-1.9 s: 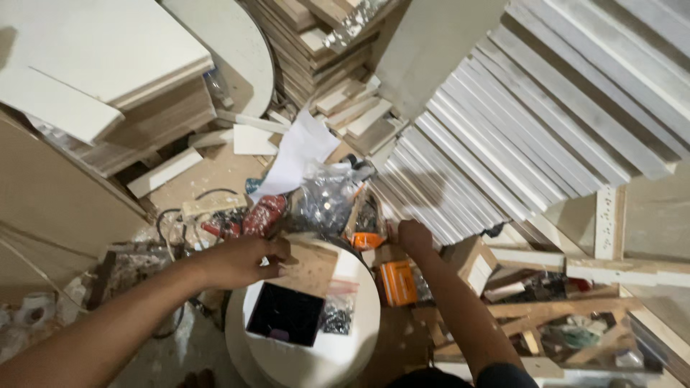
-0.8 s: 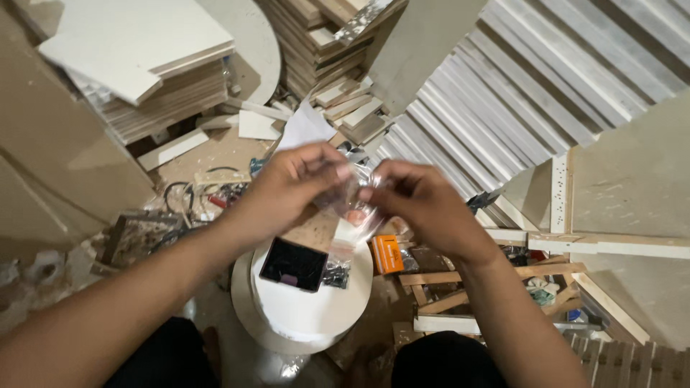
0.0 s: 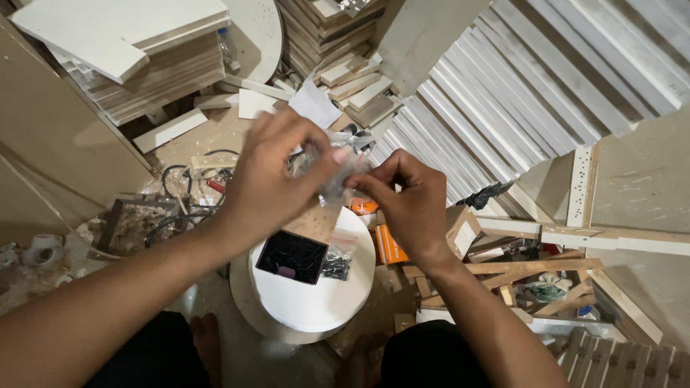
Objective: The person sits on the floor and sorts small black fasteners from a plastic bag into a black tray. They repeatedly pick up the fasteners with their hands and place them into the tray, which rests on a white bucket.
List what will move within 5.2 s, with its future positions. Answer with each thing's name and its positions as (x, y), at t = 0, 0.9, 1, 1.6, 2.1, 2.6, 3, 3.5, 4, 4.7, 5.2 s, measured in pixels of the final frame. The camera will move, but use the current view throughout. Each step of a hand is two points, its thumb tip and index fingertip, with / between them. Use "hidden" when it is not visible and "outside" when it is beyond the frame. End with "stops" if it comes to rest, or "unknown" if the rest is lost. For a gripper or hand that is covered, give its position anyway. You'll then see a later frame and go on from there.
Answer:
small clear zip bag: (339, 178) (334, 176) (336, 177) (322, 187) (327, 188) (317, 181) (301, 174) (273, 166) (263, 170) (267, 172) (268, 172)
left hand: (342, 157)/(328, 158) (330, 167)/(321, 175) (324, 178)/(318, 181) (340, 204)/(323, 203) (332, 204)/(336, 181) (329, 200)/(324, 180) (314, 194)/(313, 178) (294, 195)/(288, 174) (281, 193)/(276, 174) (284, 198)/(281, 181) (286, 199)/(281, 179)
right hand: (350, 178)/(374, 190) (349, 169)/(357, 173) (352, 175)/(360, 168) (343, 197)/(336, 196) (325, 196)/(331, 191) (311, 216)/(312, 195) (329, 183)/(319, 172) (289, 256)/(281, 249) (299, 244)/(297, 238) (306, 239)/(309, 235) (313, 234)/(312, 231)

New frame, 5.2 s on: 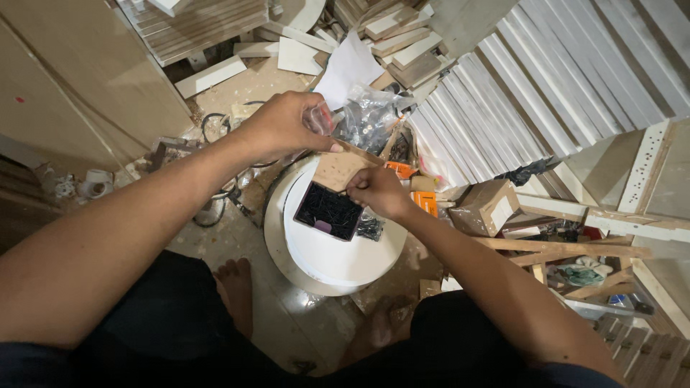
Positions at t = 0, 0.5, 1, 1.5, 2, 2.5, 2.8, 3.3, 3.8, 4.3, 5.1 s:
small clear zip bag: (318, 121) (318, 123) (338, 120) (360, 142) (369, 144) (355, 121) (338, 111) (327, 106) (336, 119) (361, 144) (342, 131)
few black screws: (344, 192) (342, 188) (376, 119) (376, 147) (381, 140) hidden hidden hidden hidden hidden hidden
few black screws: hidden hidden hidden hidden hidden hidden hidden hidden (392, 126) (374, 145) hidden
left hand: (334, 150)/(329, 130) (334, 152)/(329, 133) (352, 151)/(345, 127) (366, 167)/(367, 138) (385, 171)/(378, 141) (384, 148)/(371, 123) (372, 135)/(355, 112) (356, 130)/(340, 106) (352, 150)/(342, 121) (377, 174)/(373, 144) (369, 155)/(361, 132)
right hand: (350, 192)/(349, 189) (353, 185)/(350, 180) (396, 127)/(396, 119) (393, 148)/(391, 142) (386, 139)/(384, 133) (398, 119)/(389, 115) (334, 210)/(330, 197) (336, 204)/(339, 197) (399, 145)/(396, 131) (393, 144)/(382, 143) (349, 202)/(344, 195)

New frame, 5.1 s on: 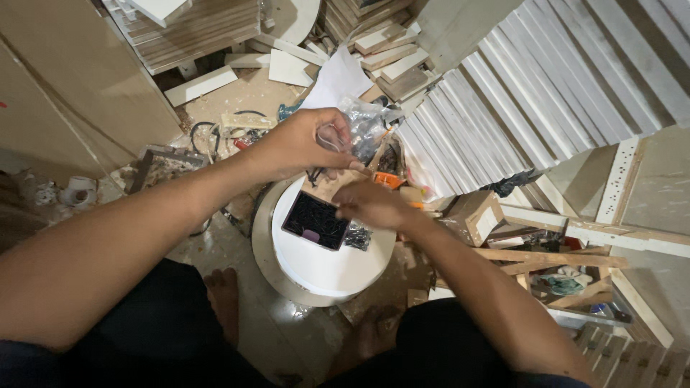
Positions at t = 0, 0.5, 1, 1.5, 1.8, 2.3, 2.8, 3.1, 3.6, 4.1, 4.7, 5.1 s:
small clear zip bag: (330, 141) (321, 133) (323, 135) (313, 130) (338, 149) (347, 156) (336, 150) (335, 145) (334, 142) (333, 139) (329, 132) (331, 133)
few black screws: hidden hidden hidden (365, 139) (369, 145) (394, 143) (376, 158) (374, 158) (366, 149) (372, 138) (369, 130) (389, 118)
left hand: (357, 164)/(349, 142) (350, 158)/(339, 137) (354, 160)/(341, 140) (337, 158)/(327, 134) (362, 179)/(353, 154) (363, 185)/(361, 160) (363, 171)/(369, 158) (363, 163)/(371, 150) (366, 152)/(370, 143) (361, 153)/(365, 144) (357, 139)/(361, 130) (360, 149)/(359, 130)
right hand: (337, 211)/(333, 204) (319, 216)/(319, 211) (318, 218)/(317, 214) (378, 142)/(379, 126) (386, 141)/(388, 123) (404, 128)/(397, 120) (379, 156)/(375, 140) (380, 150)/(374, 138) (375, 142)/(370, 141) (385, 127)/(383, 129) (377, 136)/(384, 126) (404, 126)/(408, 114)

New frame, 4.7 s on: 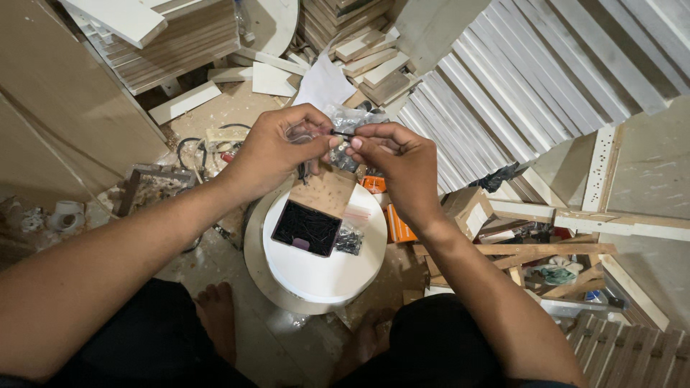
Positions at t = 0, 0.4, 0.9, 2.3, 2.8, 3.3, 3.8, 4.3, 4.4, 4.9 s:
small clear zip bag: (305, 140) (307, 141) (334, 166) (286, 138) (289, 139) (329, 170) (324, 170) (323, 186) (324, 185) (366, 121)
few black screws: (344, 136) (361, 123) (337, 165) hidden hidden hidden hidden hidden hidden hidden
few black screws: hidden hidden hidden hidden (349, 147) (337, 174) hidden hidden hidden hidden
left hand: (333, 145)/(336, 136) (336, 154)/(334, 136) (352, 191)/(352, 164) (320, 142)/(304, 139) (323, 148)/(311, 140) (348, 193)/(344, 174) (353, 184)/(348, 170) (350, 162)/(346, 166) (351, 157)/(345, 165) (334, 142)/(344, 136)
right hand: (352, 141)/(359, 131) (376, 130)/(380, 118) (342, 165)/(336, 160) (307, 231)/(309, 223) (352, 155)/(350, 150) (343, 174)/(332, 167) (356, 142)/(349, 137) (349, 163)/(344, 161) (358, 149)/(345, 155) (410, 112)/(407, 112)

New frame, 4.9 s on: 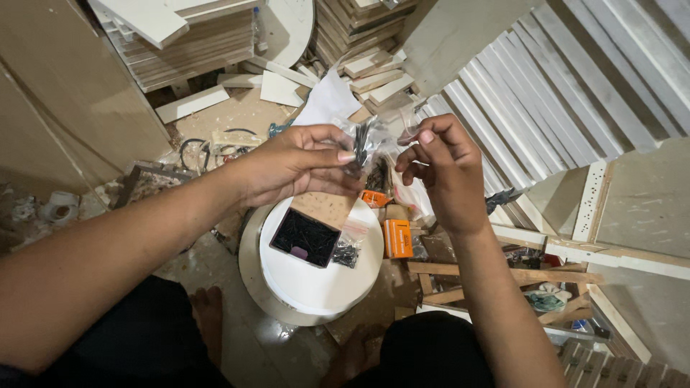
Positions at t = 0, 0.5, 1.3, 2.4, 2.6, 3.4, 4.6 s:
small clear zip bag: (379, 138) (386, 135) (385, 132) (374, 138) (388, 135) (387, 139) (359, 164)
left hand: (348, 156)/(357, 151) (354, 149)/(355, 143) (352, 138)/(355, 136) (344, 128)/(346, 122) (350, 132)/(364, 126) (365, 163)/(368, 149) (362, 153)/(366, 149)
right hand: (423, 133)/(419, 133) (444, 132)/(422, 140) (426, 131)/(421, 130) (401, 143)/(395, 135) (411, 132)/(403, 124) (415, 138)/(430, 116) (362, 162)/(365, 152)

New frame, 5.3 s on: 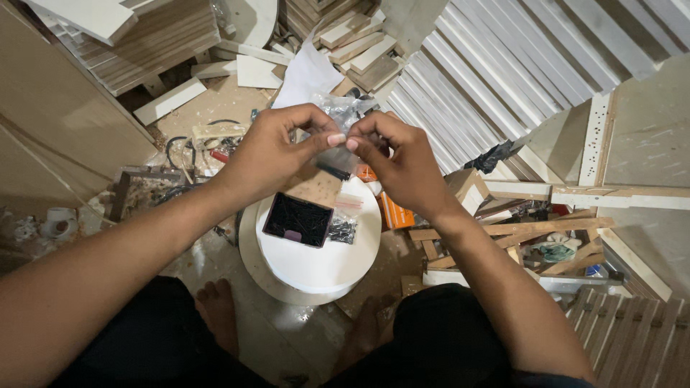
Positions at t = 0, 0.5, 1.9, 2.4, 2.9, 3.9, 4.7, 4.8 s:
small clear zip bag: (336, 154) (337, 154) (346, 224) (347, 218) (339, 227) (343, 221) stops
left hand: (338, 138)/(341, 134) (324, 138)/(329, 136) (266, 208)/(270, 204) (278, 195)/(283, 191) (281, 207)/(283, 203) (294, 191)/(296, 185) (308, 126)/(316, 133) (300, 121)/(304, 127)
right hand: (345, 146)/(344, 141) (346, 159)/(349, 155) (362, 211)/(358, 210) (355, 196)/(364, 188) (339, 230)/(337, 219) (402, 171)/(404, 170) (341, 150)/(337, 113) (342, 136)/(342, 118)

